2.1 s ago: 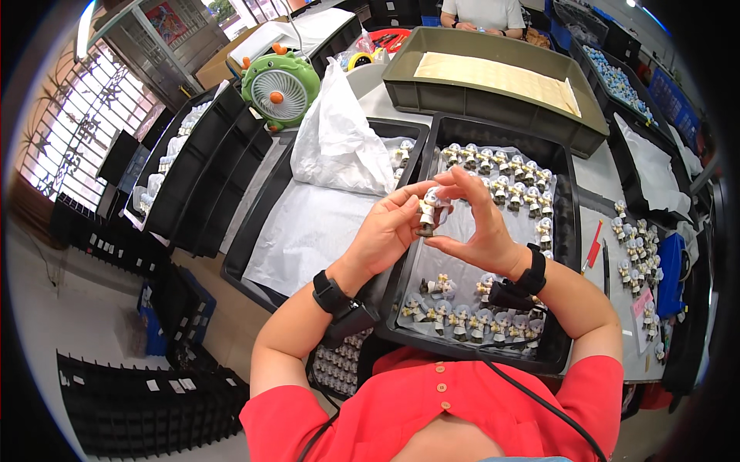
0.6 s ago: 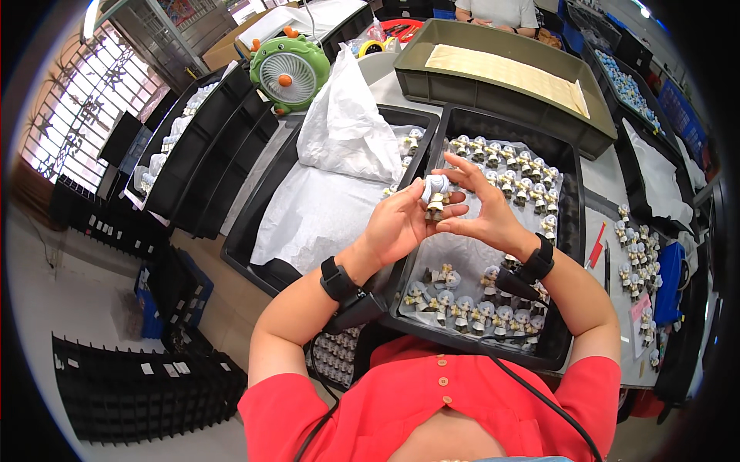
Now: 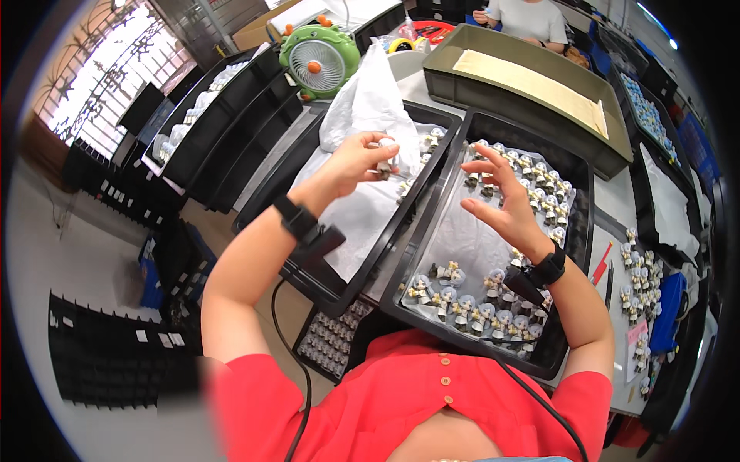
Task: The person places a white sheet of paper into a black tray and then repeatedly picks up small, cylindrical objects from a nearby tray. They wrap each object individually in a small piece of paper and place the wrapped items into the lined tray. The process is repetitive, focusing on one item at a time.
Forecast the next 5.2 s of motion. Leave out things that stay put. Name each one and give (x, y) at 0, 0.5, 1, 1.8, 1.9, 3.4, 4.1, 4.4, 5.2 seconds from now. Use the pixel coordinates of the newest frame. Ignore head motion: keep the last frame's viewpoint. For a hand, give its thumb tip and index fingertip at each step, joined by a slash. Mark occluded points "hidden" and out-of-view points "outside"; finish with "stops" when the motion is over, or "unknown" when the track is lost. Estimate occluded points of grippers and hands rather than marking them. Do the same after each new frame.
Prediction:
white and gold figurine: (385, 157) (392, 184) stops
white and gold figurine: (447, 274) (447, 274) (446, 270) (463, 185) (463, 185) (458, 193) (461, 194) (464, 187) (458, 187)
left hand: (398, 146)/(398, 144) (398, 187)/(388, 177) (394, 175)/(386, 163) (460, 201)/(466, 169) (458, 200)/(464, 168) (461, 206)/(457, 170) (464, 221)/(462, 170) stops
right hand: (466, 203)/(479, 145) (476, 190)/(480, 147) (461, 280)/(451, 256) (470, 202)/(471, 162) (469, 202)/(471, 162) (471, 186)/(462, 178) (474, 187)/(458, 182) (479, 180)/(469, 177) (481, 181)/(474, 169)

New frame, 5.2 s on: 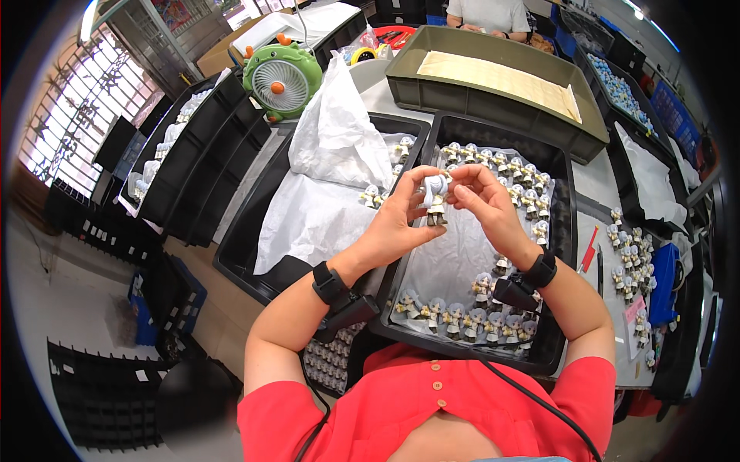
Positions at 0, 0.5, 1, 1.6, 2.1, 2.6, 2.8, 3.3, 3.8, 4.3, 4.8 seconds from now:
white and gold figurine: (436, 199) (443, 198) (422, 196) (349, 194) stops
white and gold figurine: (502, 266) (502, 266) (502, 266) (502, 266) (502, 266) (499, 255) (463, 228) (415, 194) (430, 196) stops
left hand: (441, 231)/(438, 173) (444, 227)/(445, 172) (419, 207)/(426, 176) (359, 195)/(345, 187) (355, 195)/(345, 182) (438, 213)/(443, 187) (439, 213)/(445, 184) (443, 203)/(424, 164) (420, 186)/(447, 178) (414, 183)/(453, 181) (418, 189)/(437, 183)
right hand: (459, 189)/(451, 177) (446, 206)/(448, 184) (446, 210)/(445, 174) (458, 193)/(453, 173) (475, 185)/(471, 174) (507, 268)/(498, 237) (484, 239)/(466, 200) (443, 223)/(435, 162) (436, 230)/(460, 161) (433, 232)/(453, 161) (435, 230)/(447, 159)

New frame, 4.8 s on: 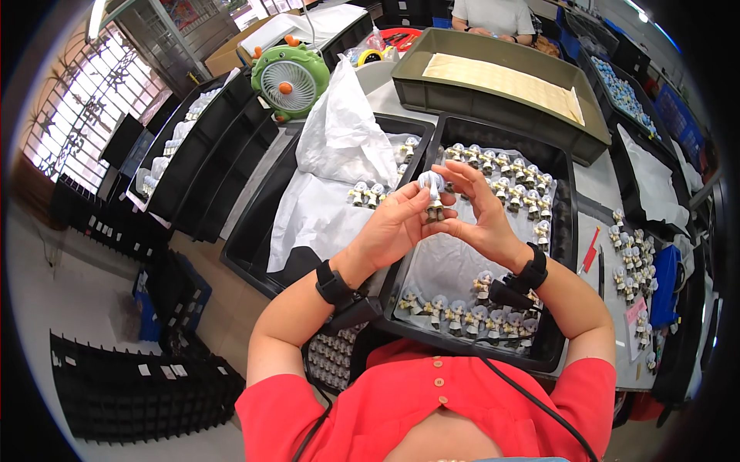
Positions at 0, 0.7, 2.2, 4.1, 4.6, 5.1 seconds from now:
white and gold figurine: (432, 195) (340, 187) stops
white and gold figurine: (436, 308) (436, 308) (454, 210) (429, 195) (325, 168) (332, 185)
left hand: (422, 187)/(440, 181) (345, 187)/(336, 180) (459, 226)/(452, 176) (415, 182)/(436, 182) (334, 161)/(333, 163) (334, 181)/(325, 179)
right hand: (438, 228)/(450, 159) (448, 216)/(447, 166) (458, 216)/(455, 193) (453, 206)/(448, 191) (455, 205)/(450, 193) (459, 206)/(453, 194)

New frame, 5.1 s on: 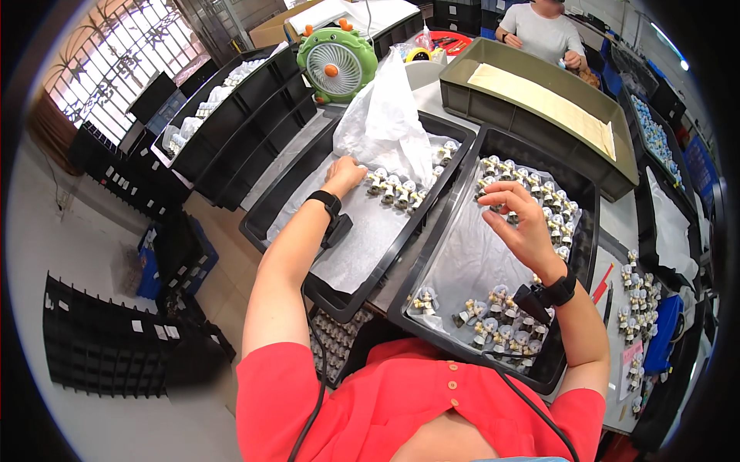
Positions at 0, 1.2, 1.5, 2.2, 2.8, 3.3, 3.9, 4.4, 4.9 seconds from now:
white and gold figurine: (424, 301) (436, 300) (482, 209) (485, 205) (484, 201) (477, 198) (473, 205) (474, 191) (338, 149)
left hand: (363, 171)/(355, 167) (459, 166)/(464, 152) (473, 208)/(480, 175) (478, 222)/(482, 191) (479, 223)/(485, 183) (466, 192)/(479, 183) (453, 175)/(492, 191) (463, 175)/(481, 178) (348, 148)/(341, 147)
right hand: (489, 216)/(485, 203) (444, 304)/(447, 280) (484, 221)/(488, 197) (489, 216)/(489, 189) (490, 213)/(489, 187) (484, 221)/(487, 180) (469, 238)/(477, 185) (480, 221)/(485, 202) (483, 210)/(481, 203)

